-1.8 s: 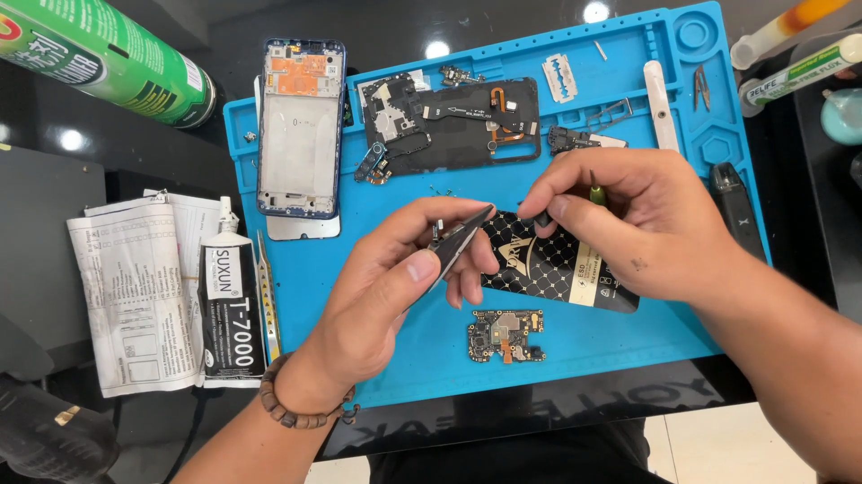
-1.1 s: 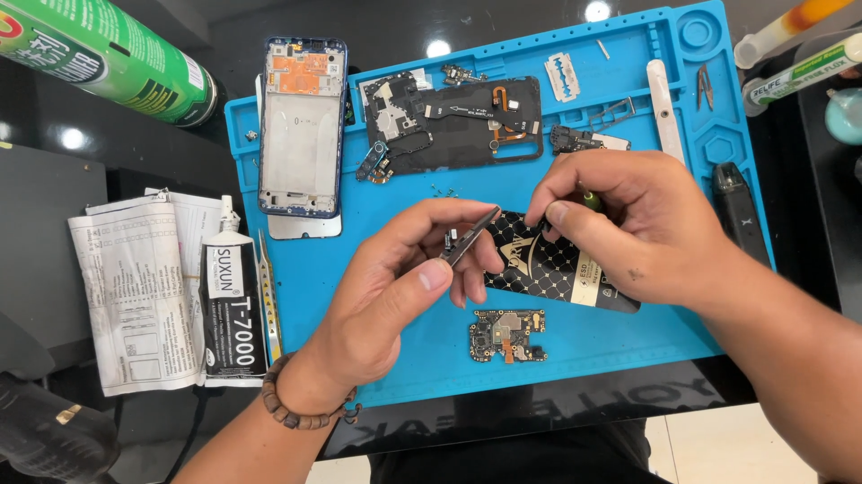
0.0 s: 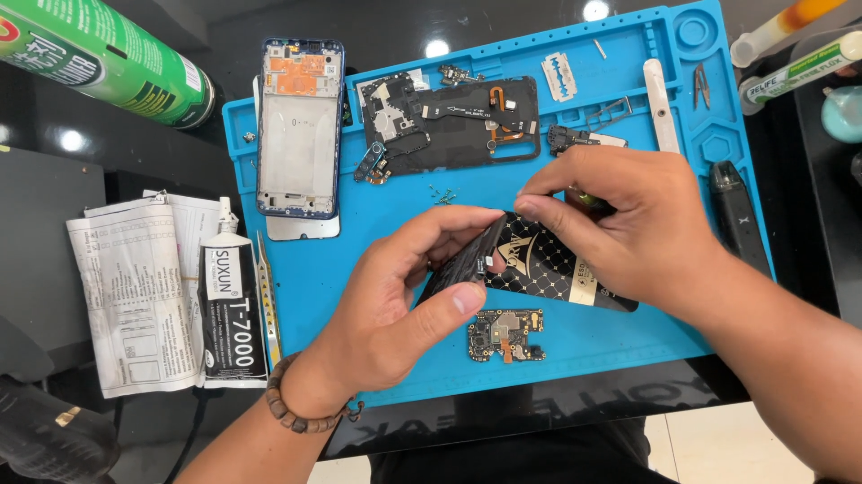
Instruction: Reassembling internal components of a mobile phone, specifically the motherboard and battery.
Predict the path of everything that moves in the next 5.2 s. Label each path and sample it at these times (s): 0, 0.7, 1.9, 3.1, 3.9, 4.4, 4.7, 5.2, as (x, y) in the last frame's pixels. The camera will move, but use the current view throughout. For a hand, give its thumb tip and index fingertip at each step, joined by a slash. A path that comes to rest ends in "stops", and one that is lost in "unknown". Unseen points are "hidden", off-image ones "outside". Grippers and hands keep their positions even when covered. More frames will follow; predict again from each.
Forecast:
black phone battery: (463, 263) (451, 248) (454, 264) (455, 265) (479, 274) stops
green precision screwdriver: (587, 200) (579, 215) hidden hidden hidden (587, 210) (584, 227) (648, 175)
small black tape strip: hidden (513, 201) hidden (558, 179) hidden hidden hidden hidden
left hand: (479, 284)/(500, 220) (452, 287)/(480, 204) (471, 295)/(488, 210) (484, 292)/(491, 208) (529, 323)/(497, 212) (530, 315)/(494, 209) (530, 313)/(493, 208) (529, 313)/(485, 206)
right hand: (520, 201)/(527, 205) (530, 202)/(498, 199) (560, 198)/(571, 231) (546, 188)/(532, 200) (551, 190)/(577, 243) (533, 203)/(507, 156) (552, 206)/(521, 165) (607, 147)/(672, 21)

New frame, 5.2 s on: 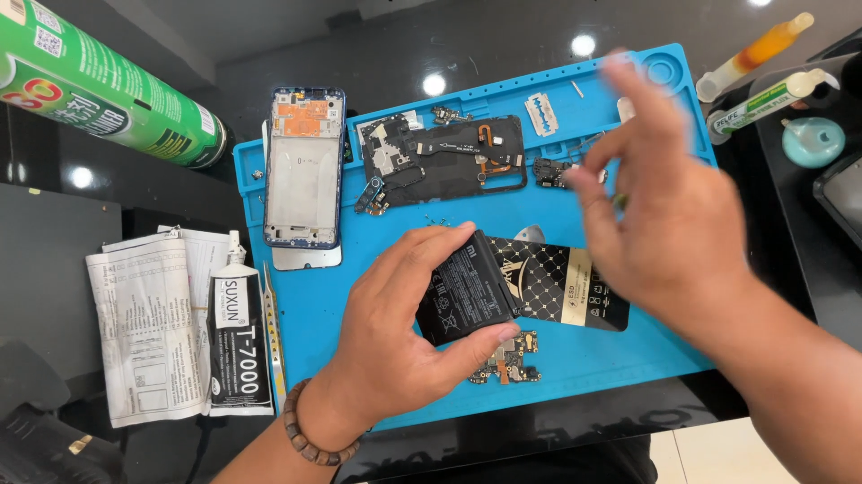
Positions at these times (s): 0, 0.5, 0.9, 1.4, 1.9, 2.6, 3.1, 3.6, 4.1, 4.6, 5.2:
black phone battery: (463, 290) (451, 280) (430, 261) (426, 268) (424, 275) (424, 275) (425, 278) (424, 278) (414, 281) (426, 282) (415, 280)
green precision screwdriver: (618, 202) (538, 212) (501, 249) hidden hidden hidden hidden hidden hidden hidden hidden
left hand: (514, 330)/(470, 233) (508, 316)/(452, 225) (472, 276)/(428, 213) (440, 254)/(446, 238) (438, 255)/(447, 261) (438, 255)/(437, 272) (439, 257)/(437, 271) (442, 258)/(443, 271) (439, 265)/(443, 265) (440, 263)/(448, 267) (439, 262)/(448, 257)
right hand: (582, 177)/(625, 71) (552, 215)/(507, 196) (523, 245)/(476, 214) (510, 246)/(483, 235) (504, 254)/(473, 241) (497, 260)/(469, 240) (492, 264)/(466, 244) (493, 267)/(463, 245) (508, 256)/(470, 252) (495, 269)/(468, 247) (504, 258)/(466, 250)

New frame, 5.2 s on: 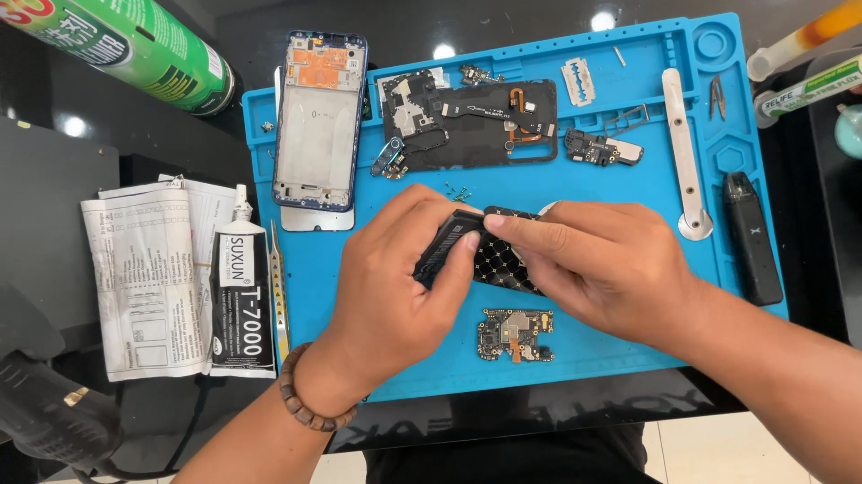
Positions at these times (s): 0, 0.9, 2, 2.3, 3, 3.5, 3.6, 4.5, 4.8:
black phone battery: (444, 250) (456, 248) (446, 249) (446, 249) (422, 217) (447, 245) (460, 253) (480, 281) (483, 289)
green precision screwdriver: hidden hidden (551, 247) (551, 245) (560, 227) (563, 241) (566, 243) (547, 309) (547, 309)
left hand: (472, 232)/(480, 227) (475, 229)/(477, 242) (468, 238)/(476, 230) (468, 238)/(477, 233) (436, 203)/(439, 215) (444, 220)/(437, 248) (459, 230)/(458, 253) (489, 258)/(479, 285) (490, 267)/(481, 288)
right hand: (534, 233)/(497, 222) (529, 231)/(496, 216) (525, 243)/(496, 225) (526, 244)/(494, 227) (531, 226)/(524, 212) (526, 214)/(524, 199) (528, 217)/(527, 196) (517, 240)/(530, 237) (525, 254)/(536, 252)

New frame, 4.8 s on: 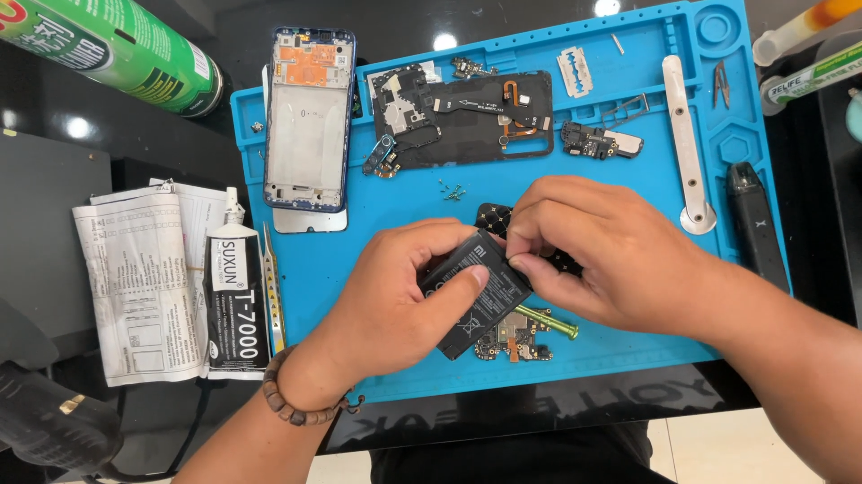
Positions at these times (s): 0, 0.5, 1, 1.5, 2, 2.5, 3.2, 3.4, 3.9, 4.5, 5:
black phone battery: (474, 292) (485, 259) (483, 261) (476, 272) (473, 275) (473, 277) (472, 278) (472, 280) (473, 282) (475, 285) (478, 289)
left hand: (480, 269)/(472, 291) (485, 254)/(496, 214) (538, 309)/(501, 203) (521, 314)/(514, 227) (514, 319)/(509, 236) (514, 324)/(508, 240) (508, 325)/(510, 240) (511, 327)/(512, 241) (511, 328)/(513, 241) (515, 334)/(517, 246) (514, 337)/(520, 247)
right hand: (517, 255)/(528, 253) (530, 231)/(532, 243) (530, 237)/(531, 247) (525, 252)/(528, 258) (524, 254)/(528, 259) (523, 254)/(531, 258) (522, 254)/(531, 258) (521, 253)/(532, 257) (523, 249)/(530, 250) (524, 243)/(535, 244) (527, 240)/(540, 240)

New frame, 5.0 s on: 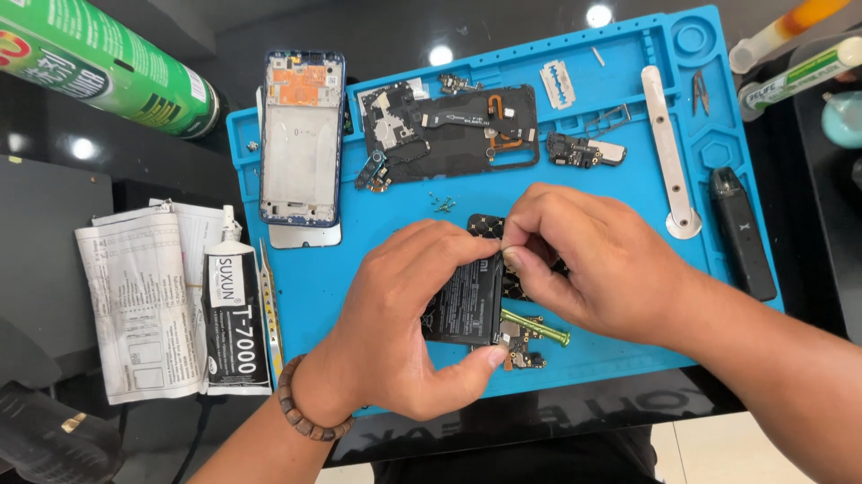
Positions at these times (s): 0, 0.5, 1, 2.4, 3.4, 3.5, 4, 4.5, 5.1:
black phone battery: (463, 298) (466, 305) (467, 307) (475, 308) (474, 284) (473, 283) (472, 278) (466, 279) (455, 283)
small black tape strip: hidden hidden hidden (537, 207) (519, 216) (518, 213) (522, 214) hidden hidden
left hand: (499, 345)/(502, 257) (504, 352)/(503, 263) (503, 358)/(500, 264) (525, 359)/(503, 250) (534, 334)/(492, 231) (534, 332)/(491, 229) (529, 326)/(484, 226) (526, 326)/(475, 222) (520, 327)/(460, 225)
right hand: (512, 249)/(524, 249) (516, 245)/(528, 248) (519, 239)/(532, 242) (567, 189)/(529, 183) (540, 212)/(527, 194) (539, 210)/(517, 208) (526, 218)/(516, 207) (521, 213)/(546, 220) (551, 175)/(549, 208)

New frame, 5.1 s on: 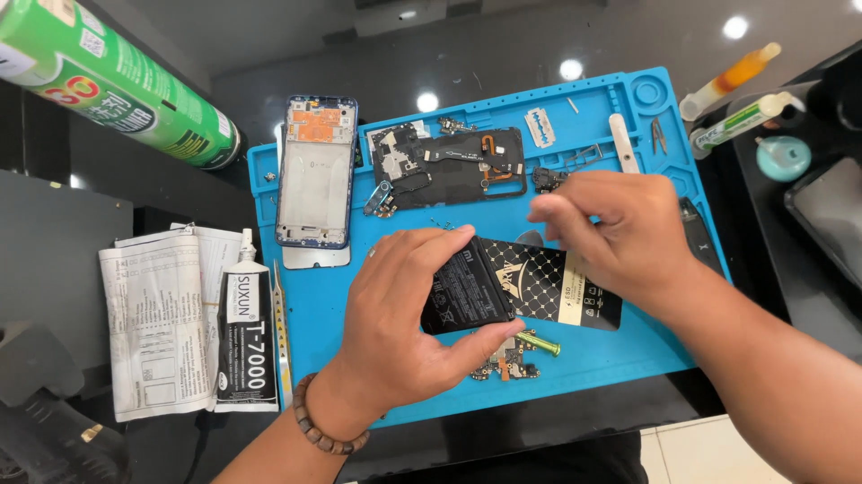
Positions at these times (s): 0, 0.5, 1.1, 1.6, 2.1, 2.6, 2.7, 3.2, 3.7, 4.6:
black phone battery: (465, 288) (455, 307) (415, 273) (404, 243) (422, 254) (419, 249) (421, 247) (436, 242) (463, 268) (465, 273)
green precision screwdriver: (527, 337) (527, 337) (527, 337) (527, 337) (527, 337) (484, 318) (480, 314) (574, 239) hidden hidden
left hand: (520, 325)/(469, 237) (510, 345)/(460, 252) (470, 303)/(412, 216) (457, 266)/(402, 196) (475, 277)/(422, 205) (472, 271)/(406, 200) (476, 271)/(408, 200) (445, 238)/(439, 216) (474, 261)/(476, 234) (478, 264)/(480, 243)
right hand: (542, 198)/(540, 228) outside outside outside outside (489, 341)/(501, 304) (487, 327)/(505, 316) (563, 238)/(558, 220) (533, 256)/(503, 241) (516, 264)/(492, 242)

